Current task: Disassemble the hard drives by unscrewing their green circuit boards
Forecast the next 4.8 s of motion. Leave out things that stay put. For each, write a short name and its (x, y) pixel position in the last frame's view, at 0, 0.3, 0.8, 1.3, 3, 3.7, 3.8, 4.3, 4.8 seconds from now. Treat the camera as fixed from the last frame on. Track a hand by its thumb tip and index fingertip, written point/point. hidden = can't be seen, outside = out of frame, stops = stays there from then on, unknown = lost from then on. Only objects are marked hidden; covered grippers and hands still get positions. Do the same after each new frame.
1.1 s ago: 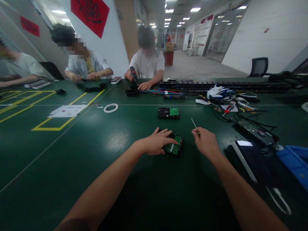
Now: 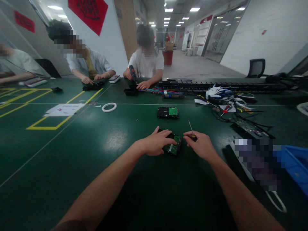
black hard drive with green circuit board: (171, 143) (173, 146) (172, 146) (172, 146) (171, 143) (165, 140) (166, 140) (165, 138) (165, 136)
yellow and black screwdriver: (193, 135) (191, 135) (189, 137) (190, 137) (191, 132) (195, 127) (197, 126) (195, 125) (194, 127)
left hand: (161, 151)/(177, 143) (163, 154)/(180, 147) (163, 155)/(179, 147) (163, 155)/(179, 147) (164, 151)/(179, 142) (187, 162)/(185, 143) (188, 161)/(186, 143) (179, 154)/(182, 143) (176, 154)/(181, 143)
right hand: (186, 136)/(184, 135) (185, 136)/(183, 136) (182, 139)/(182, 140) (181, 139)/(181, 139) (188, 134)/(191, 128) (192, 127)/(193, 121) (192, 127)/(198, 118) (192, 129)/(196, 115) (191, 131)/(197, 117)

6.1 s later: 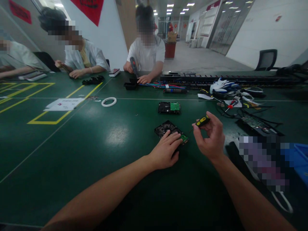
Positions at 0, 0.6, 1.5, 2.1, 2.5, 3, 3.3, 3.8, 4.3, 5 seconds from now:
yellow and black screwdriver: (200, 123) (198, 123) (197, 123) (196, 122) (194, 118) (187, 115) stops
left hand: (178, 153)/(185, 140) (178, 153)/(184, 140) (178, 153)/(184, 140) (178, 153)/(184, 140) (174, 146)/(180, 135) (174, 143)/(178, 133) (174, 143)/(178, 134) (175, 143)/(178, 134) (175, 141)/(178, 134) (174, 141)/(172, 129)
right hand: (195, 129)/(208, 112) (193, 130)/(204, 112) (194, 130)/(202, 111) (195, 127)/(200, 111) (191, 118)/(192, 109) (188, 109)/(187, 108) (190, 112)/(186, 111) (190, 110)/(187, 108) (188, 111)/(189, 110) (192, 112)/(184, 107)

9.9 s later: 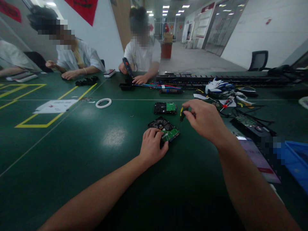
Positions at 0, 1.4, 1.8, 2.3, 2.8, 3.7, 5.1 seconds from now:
left hand: (166, 141)/(165, 133) (166, 141)/(165, 133) (167, 141)/(165, 133) (166, 141)/(165, 133) (167, 141)/(165, 133) (166, 141)/(164, 134) (169, 145)/(172, 136)

